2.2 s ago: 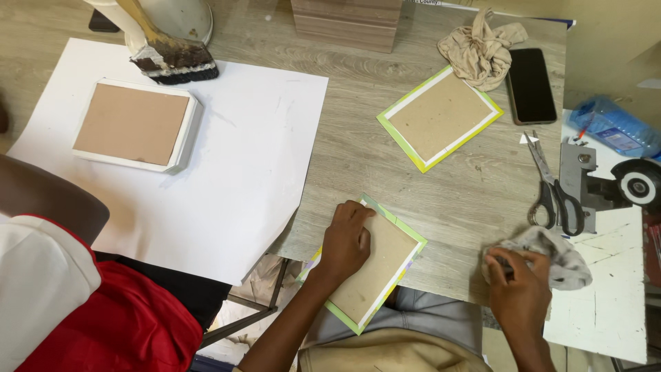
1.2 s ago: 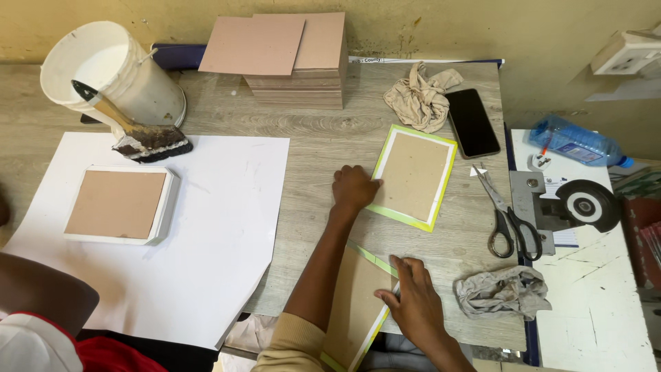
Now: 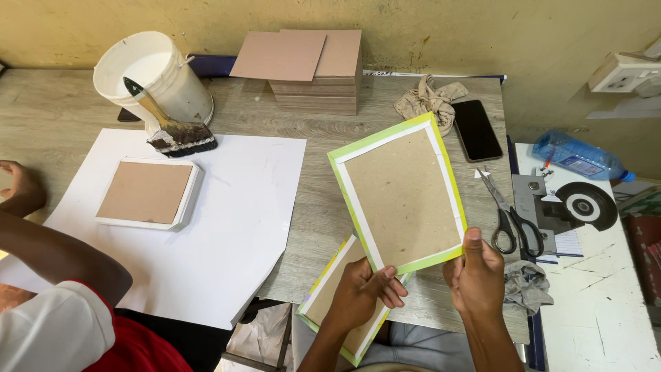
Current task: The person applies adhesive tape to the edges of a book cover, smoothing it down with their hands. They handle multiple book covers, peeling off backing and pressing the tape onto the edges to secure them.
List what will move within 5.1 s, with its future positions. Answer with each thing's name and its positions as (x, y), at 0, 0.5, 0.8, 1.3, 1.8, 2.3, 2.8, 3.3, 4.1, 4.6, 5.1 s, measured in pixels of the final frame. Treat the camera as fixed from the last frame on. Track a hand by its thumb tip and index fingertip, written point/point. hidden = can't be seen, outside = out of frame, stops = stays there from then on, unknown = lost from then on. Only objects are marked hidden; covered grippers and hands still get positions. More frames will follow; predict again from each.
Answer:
green and yellow journal cover: (400, 196) (400, 221) (391, 245) (387, 282) (384, 345) (394, 352) (410, 349) (405, 356) (409, 356) (400, 355) (394, 357)
left hand: (393, 271)/(397, 285) (402, 307)/(414, 333) (337, 268)/(362, 262) (367, 267)/(352, 292) (371, 312)/(376, 320) (385, 312)/(385, 316) (399, 301)/(386, 325) (405, 294)/(402, 323) (402, 298)/(396, 321) (378, 313)/(395, 308) (384, 327)/(391, 306)
right hand: (478, 235)/(459, 263) (472, 248)/(454, 264) (473, 255)/(460, 276) (412, 274)/(432, 229) (398, 306)/(395, 315) (390, 316)/(416, 324) (423, 309)/(444, 330) (406, 328)/(408, 298) (410, 310)/(435, 333) (430, 328)/(430, 334) (407, 319)/(407, 323)

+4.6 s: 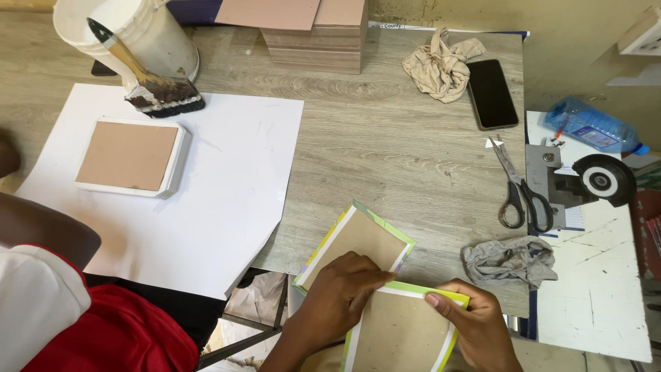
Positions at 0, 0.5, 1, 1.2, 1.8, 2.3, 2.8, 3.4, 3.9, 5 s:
green and yellow journal cover: (401, 333) (396, 334) (392, 324) (398, 319) (398, 315) (403, 312) (402, 317) (402, 318) (398, 318) (381, 299)
left hand: (378, 288)/(396, 283) (384, 303)/(392, 281) (365, 289)/(373, 285) (353, 291)/(368, 273) (351, 263)/(357, 263) (357, 266)/(371, 259) (381, 273)/(384, 263) (379, 268)/(383, 262) (381, 266)/(389, 264) (382, 254)/(384, 253)
right hand: (430, 302)/(428, 307) (406, 293)/(406, 296) (415, 295)/(408, 283) (426, 286)/(428, 251) (421, 271)/(428, 243) (390, 267)/(390, 252) (392, 264)/(387, 263) (398, 268)/(398, 264) (402, 266)/(402, 267) (389, 270)/(388, 248)

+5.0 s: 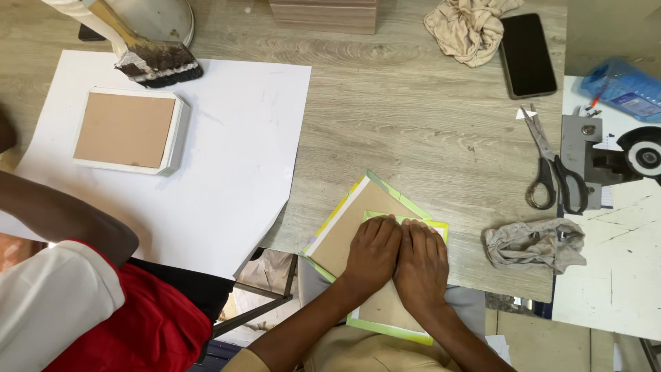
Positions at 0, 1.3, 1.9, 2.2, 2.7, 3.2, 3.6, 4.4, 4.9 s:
green and yellow journal cover: (397, 284) (403, 290) (399, 285) (401, 287) (397, 286) (401, 279) (393, 271) (374, 270) (374, 237)
green and yellow book cover: (349, 225) (349, 225) (349, 225) (349, 225) (349, 225) (349, 225) (349, 225) (349, 225) (330, 231)
grey rag: (534, 245) (407, 176) (454, 198) (509, 212) (495, 233) stops
left hand: (399, 238)/(402, 237) (382, 246)/(388, 245) (380, 249)/(389, 246) (376, 249)/(385, 244) (364, 221)/(363, 210) (356, 215)/(354, 240) (336, 207)/(348, 220) (283, 275)/(295, 253) (318, 273)/(327, 275)
right hand: (405, 254)/(405, 231) (381, 231)/(378, 234) (403, 240)/(404, 243) (472, 249)/(467, 248) (420, 315)/(411, 315) (448, 248)/(430, 240) (422, 250)/(412, 261) (470, 235)/(441, 235) (422, 216)/(426, 202)

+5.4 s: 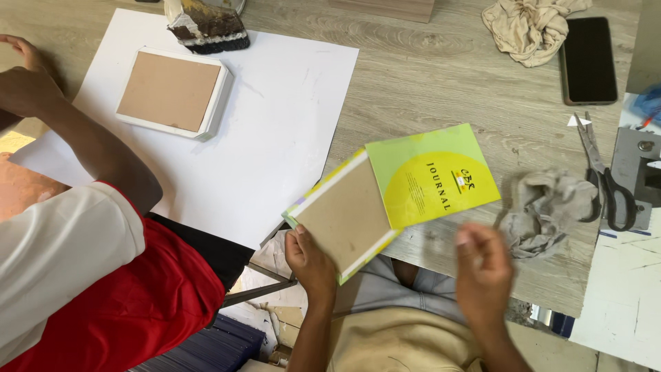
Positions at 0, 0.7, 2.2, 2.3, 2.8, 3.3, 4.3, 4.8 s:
green and yellow journal cover: (432, 176) (432, 176) (432, 176) (432, 176) (425, 110) (426, 111) (459, 187) (427, 201)
green and yellow book cover: (342, 214) (398, 229) (449, 313) (447, 308) (474, 175) (525, 167) (456, 203) (427, 205)
left hand: (300, 236)/(311, 256) (413, 295)/(421, 320) (399, 325)/(402, 319) (397, 318)/(410, 310) (409, 193)/(400, 155) (380, 178)/(384, 168) (402, 219)/(417, 203) (368, 205)/(371, 211)
right hand: (458, 246)/(461, 236) (460, 248)/(447, 278) (428, 271)/(451, 286) (439, 262)/(473, 287) (526, 113)/(510, 121) outside/(639, 115) (483, 201)/(509, 150) (472, 211)/(474, 201)

